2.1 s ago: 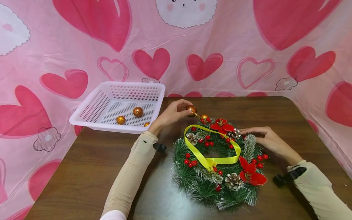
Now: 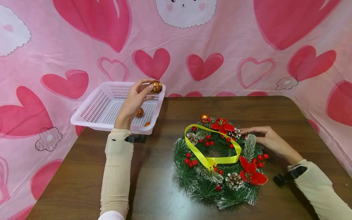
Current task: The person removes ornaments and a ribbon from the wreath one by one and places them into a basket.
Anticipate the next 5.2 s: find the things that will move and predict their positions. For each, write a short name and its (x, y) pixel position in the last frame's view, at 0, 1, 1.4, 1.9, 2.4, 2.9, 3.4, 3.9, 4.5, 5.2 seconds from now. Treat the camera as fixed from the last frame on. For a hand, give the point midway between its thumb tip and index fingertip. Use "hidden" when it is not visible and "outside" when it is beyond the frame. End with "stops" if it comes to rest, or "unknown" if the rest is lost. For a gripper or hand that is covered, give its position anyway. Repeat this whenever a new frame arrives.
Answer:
large shiny copper-gold ball ornament: (156, 87) (142, 92) (147, 122) stops
small gold ball ornament: (205, 119) (205, 119) (205, 119) (205, 119) (205, 119) (205, 119) (205, 119) (199, 123) (198, 121) (197, 117)
left hand: (153, 83) (140, 89) (140, 89) (151, 87) (173, 92) (192, 105) (198, 114) (200, 119) (199, 120) (198, 116)

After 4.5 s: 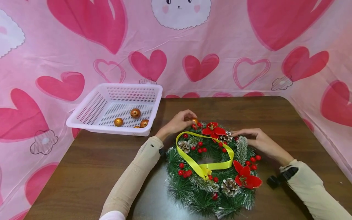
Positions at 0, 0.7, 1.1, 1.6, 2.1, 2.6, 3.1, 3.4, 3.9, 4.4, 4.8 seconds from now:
small gold ball ornament: (195, 122) (194, 117) (194, 116) (193, 113) (192, 111) (189, 107) (184, 103) (179, 100) (169, 94) (156, 89) (145, 87)
left hand: (196, 120) (195, 117) (196, 115) (195, 113) (194, 110) (190, 106) (185, 101) (180, 98) (168, 92) (155, 87) (145, 84)

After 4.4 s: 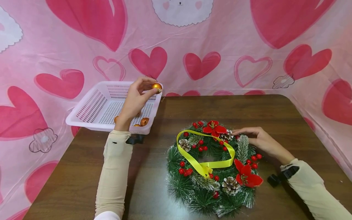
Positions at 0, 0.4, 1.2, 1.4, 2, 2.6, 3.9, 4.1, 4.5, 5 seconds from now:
small gold ball ornament: (157, 87) (148, 85) (141, 91) (141, 93) (145, 105) stops
yellow satin ribbon: (205, 135) (205, 135) (205, 135) (205, 135) (205, 135) (205, 135) (205, 135) (205, 135) (205, 134) (205, 123)
left hand: (155, 85) (146, 83) (140, 87) (140, 90) (141, 94) (176, 110) (185, 149) (184, 148) (181, 146) (177, 141)
right hand: (239, 138) (239, 137) (238, 138) (238, 138) (238, 137) (242, 136) (225, 166) (225, 170) (231, 162) (232, 150)

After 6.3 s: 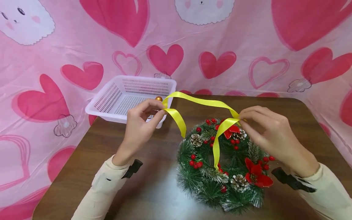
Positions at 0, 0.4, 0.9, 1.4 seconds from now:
yellow satin ribbon: (205, 102) (191, 87) (170, 79) (154, 74)
left hand: (165, 111) (153, 108) (137, 104) (124, 99)
right hand: (241, 124) (226, 102) (204, 85) (184, 76)

